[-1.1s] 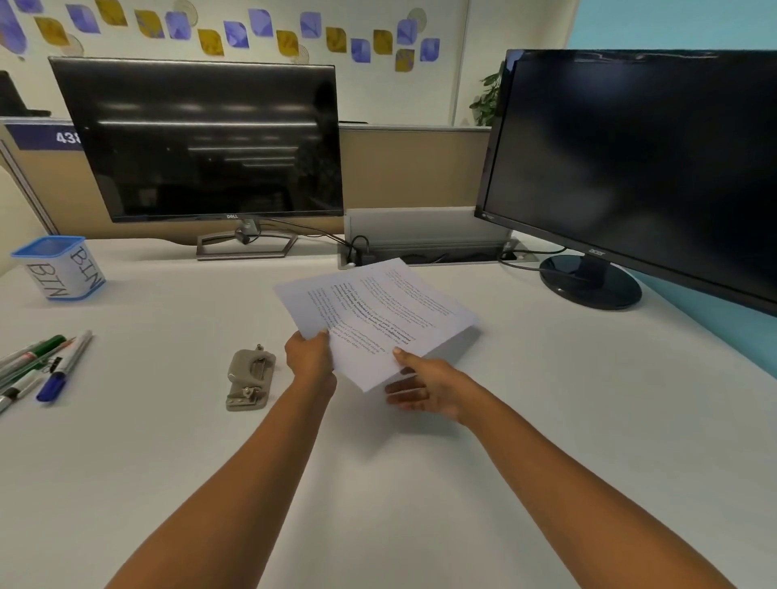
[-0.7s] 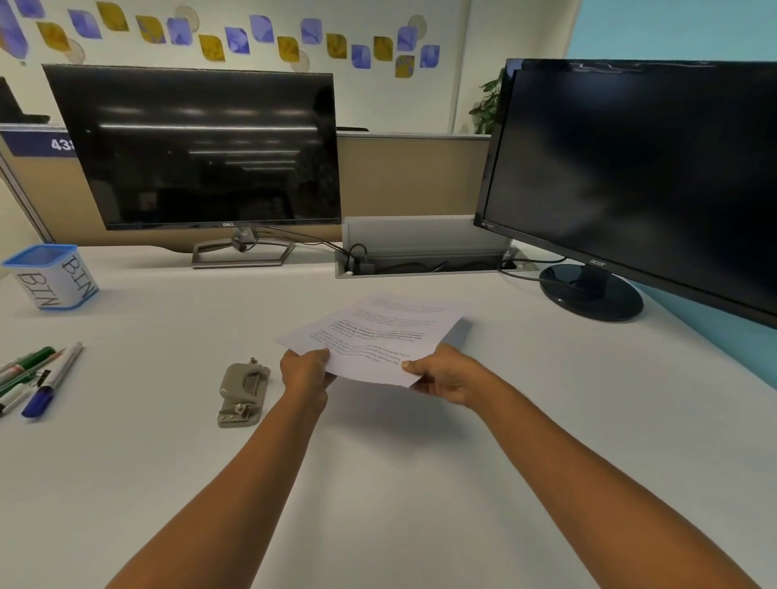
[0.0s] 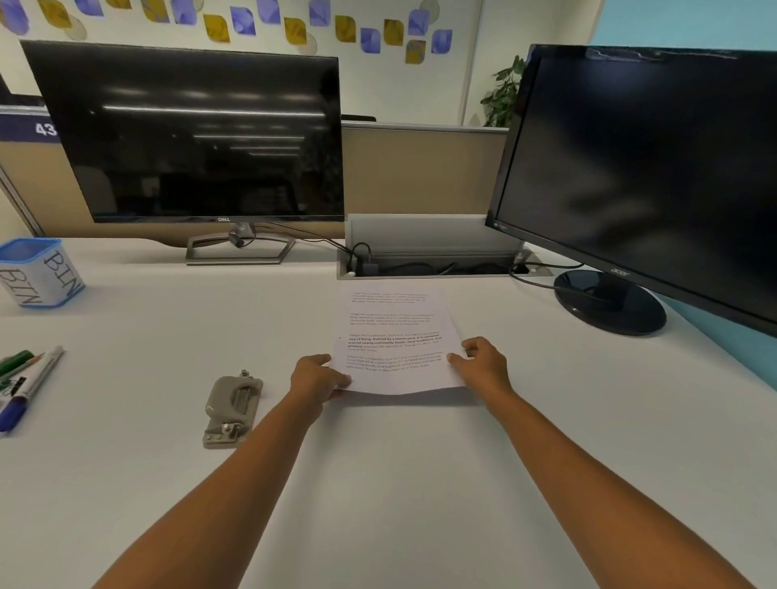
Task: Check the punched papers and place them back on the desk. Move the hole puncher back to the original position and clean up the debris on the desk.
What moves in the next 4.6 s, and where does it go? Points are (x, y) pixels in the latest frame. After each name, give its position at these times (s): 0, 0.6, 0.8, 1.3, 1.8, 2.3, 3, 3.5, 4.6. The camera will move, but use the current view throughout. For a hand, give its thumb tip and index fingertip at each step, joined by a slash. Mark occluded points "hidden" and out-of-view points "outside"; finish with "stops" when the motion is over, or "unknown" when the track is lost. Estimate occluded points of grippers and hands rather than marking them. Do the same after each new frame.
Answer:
gray metal hole puncher: (232, 409) (232, 409) (232, 409) (232, 409) (232, 409) (236, 407) (218, 394) (195, 405) (140, 402)
left hand: (350, 385)/(330, 361) (362, 366)/(341, 358) (362, 362)/(349, 360) (359, 365)/(338, 360) (292, 362)/(295, 361) (240, 391)/(232, 379) (209, 383)/(205, 369) (175, 403)/(190, 386) (117, 383)/(136, 384)
right hand: (449, 353)/(464, 345) (451, 349)/(468, 341) (447, 348)/(468, 341) (446, 357)/(467, 343) (389, 410)/(391, 385) (373, 421)/(377, 406) (377, 427)/(382, 417) (379, 430)/(378, 424) (290, 413)/(284, 409)

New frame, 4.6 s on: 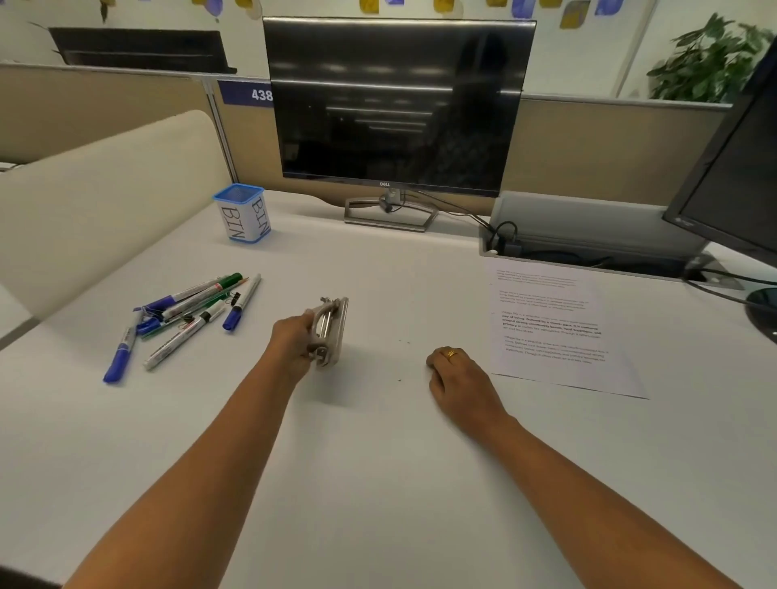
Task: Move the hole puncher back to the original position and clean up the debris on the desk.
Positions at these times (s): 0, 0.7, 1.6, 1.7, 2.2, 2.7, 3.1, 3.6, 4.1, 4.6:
gray metal hole puncher: (328, 330) (257, 327) (244, 325) stops
left hand: (310, 311)/(324, 315) (243, 302)/(243, 310) (304, 350)/(297, 336) (303, 353)/(298, 338) (294, 361)/(298, 345) (294, 362)/(299, 347) (296, 368)/(299, 352) (407, 383)/(398, 375) (408, 382)/(397, 381) (400, 376)/(392, 381)
right hand: (441, 370)/(433, 365) (416, 338)/(402, 330) (405, 367)/(395, 368) (397, 375)/(394, 375) (411, 379)/(410, 383) (414, 373)/(402, 378) (429, 364)/(427, 359) (431, 352)/(436, 349) stops

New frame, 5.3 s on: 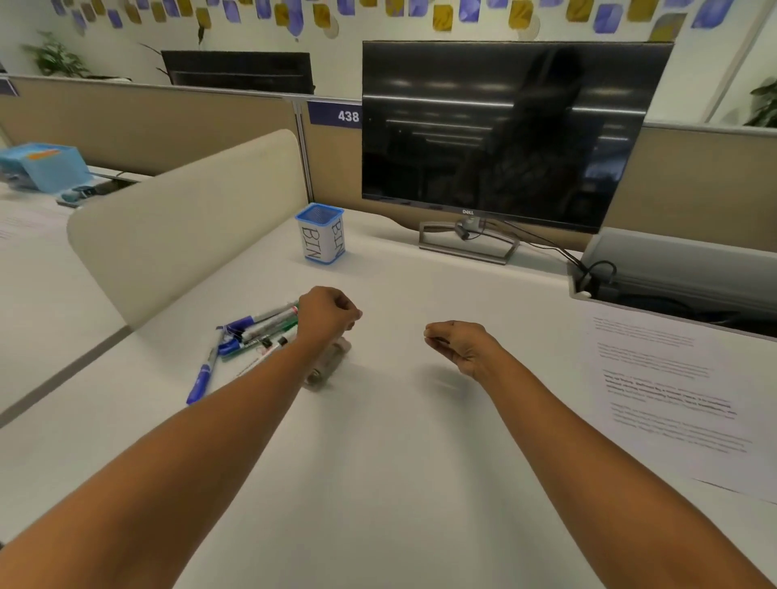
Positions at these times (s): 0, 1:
left hand: (358, 313)/(355, 317) (312, 201)/(312, 203)
right hand: (422, 335)/(421, 332) (320, 201)/(332, 199)

